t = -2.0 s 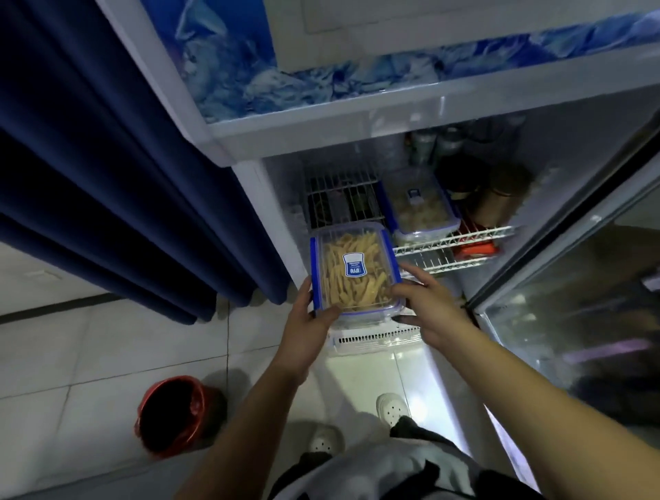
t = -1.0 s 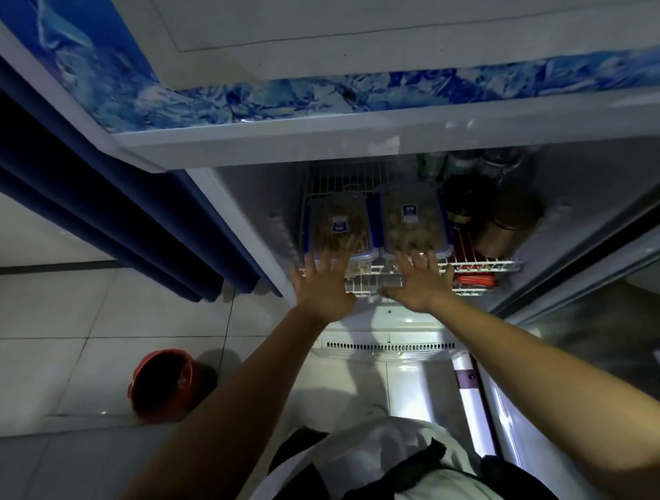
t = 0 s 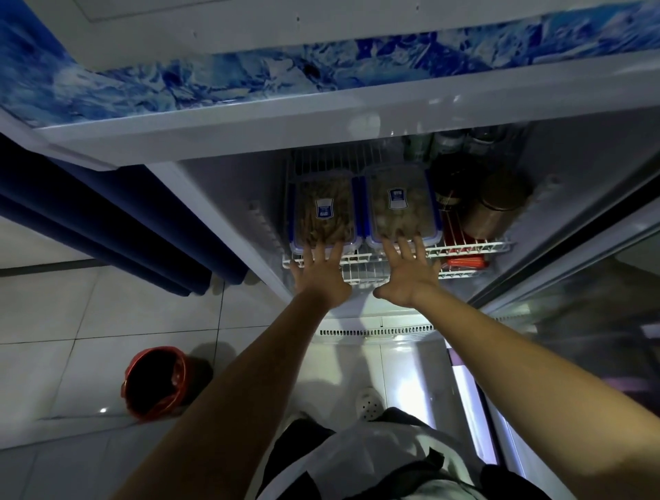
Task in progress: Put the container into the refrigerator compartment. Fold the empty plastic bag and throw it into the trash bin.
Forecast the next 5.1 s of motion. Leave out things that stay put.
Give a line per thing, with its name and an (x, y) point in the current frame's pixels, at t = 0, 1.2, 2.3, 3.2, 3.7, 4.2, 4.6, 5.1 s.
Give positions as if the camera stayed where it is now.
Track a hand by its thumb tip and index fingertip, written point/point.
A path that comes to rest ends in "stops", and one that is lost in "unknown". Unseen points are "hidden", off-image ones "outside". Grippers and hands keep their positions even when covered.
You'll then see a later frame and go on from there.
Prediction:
glass refrigerator door: (598, 330) (598, 330) (592, 495) (383, 299) (359, 277) (347, 284) (347, 284) hidden
left hand: (350, 283)/(337, 236) outside/(491, 488) unknown
right hand: (372, 290)/(385, 236) outside unknown

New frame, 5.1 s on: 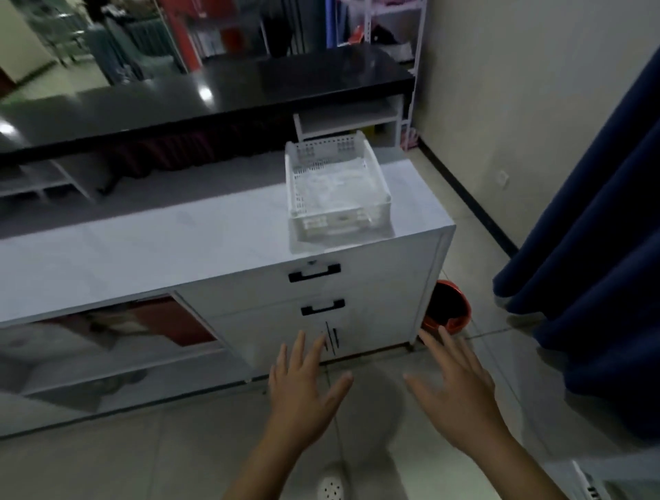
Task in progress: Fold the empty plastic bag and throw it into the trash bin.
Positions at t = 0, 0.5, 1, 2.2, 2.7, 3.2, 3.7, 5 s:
clear plastic bag: (338, 190) (338, 190) (338, 190) (248, 111) (218, 201) (208, 205) (223, 219) (238, 232)
left hand: (351, 373)/(326, 331) (292, 287)/(273, 256) (317, 219)/(313, 186) (185, 90)/(194, 75) (182, 229)/(191, 211) (187, 222)/(186, 214) (202, 216)/(201, 198) (236, 222)/(228, 210)
right hand: (407, 370)/(423, 325) (361, 282)/(379, 249) (367, 235)/(357, 189) (277, 87)/(273, 80) (256, 224)/(250, 219) (234, 233)/(231, 207) (252, 213)/(253, 211) (240, 218)/(253, 206)

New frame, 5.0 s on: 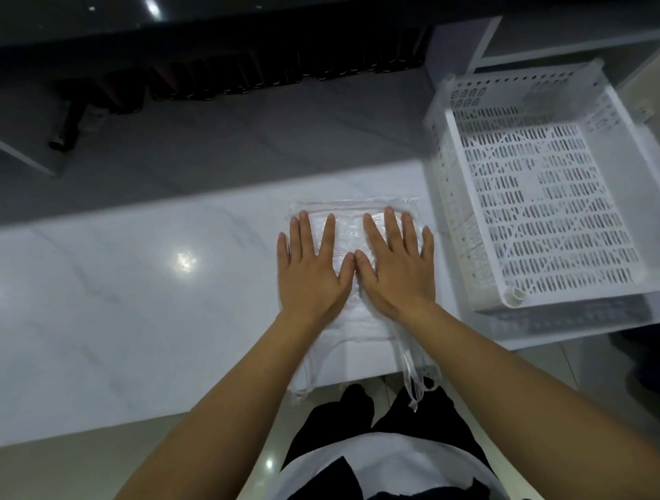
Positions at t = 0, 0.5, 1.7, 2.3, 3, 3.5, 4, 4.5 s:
clear plastic bag: (356, 278) (350, 279) (359, 275) (316, 305) (307, 313) (305, 324) (318, 319) (328, 304)
left hand: (348, 253)/(324, 218) (324, 278)/(287, 231) (364, 310)/(336, 257) (329, 322)/(306, 283) (326, 334)/(288, 306) (288, 341)/(264, 313) (310, 298)/(269, 273) (312, 289)/(259, 253)
right hand: (360, 251)/(372, 216) (359, 251)/(371, 214) (388, 243)/(391, 200) (306, 276)/(294, 245) (305, 266)/(296, 228) (312, 286)/(300, 242) (343, 334)/(326, 292) (342, 319)/(330, 275)

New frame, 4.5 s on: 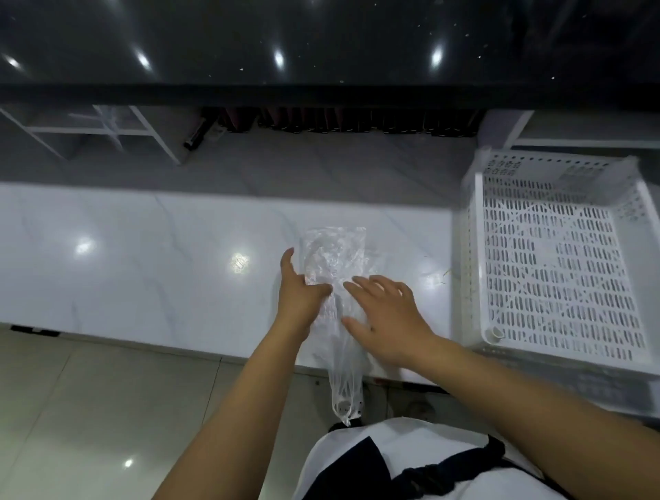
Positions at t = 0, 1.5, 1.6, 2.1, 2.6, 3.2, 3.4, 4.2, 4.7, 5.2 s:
clear plastic bag: (337, 299) (370, 301) (370, 303) (366, 318) (363, 340) (406, 390) (452, 444) outside outside outside
left hand: (329, 287)/(298, 248) (350, 311)/(356, 279) (357, 314)/(352, 279) (353, 339)/(363, 302) (350, 348)/(355, 324) (379, 380)/(393, 378) (439, 442)/(455, 436) outside outside outside
right hand: (344, 312)/(345, 277) (378, 311)/(383, 277) (376, 318)/(385, 282) (376, 328)/(368, 297) (379, 356)/(379, 335) (420, 406)/(435, 366) (450, 471)/(469, 431) outside outside outside

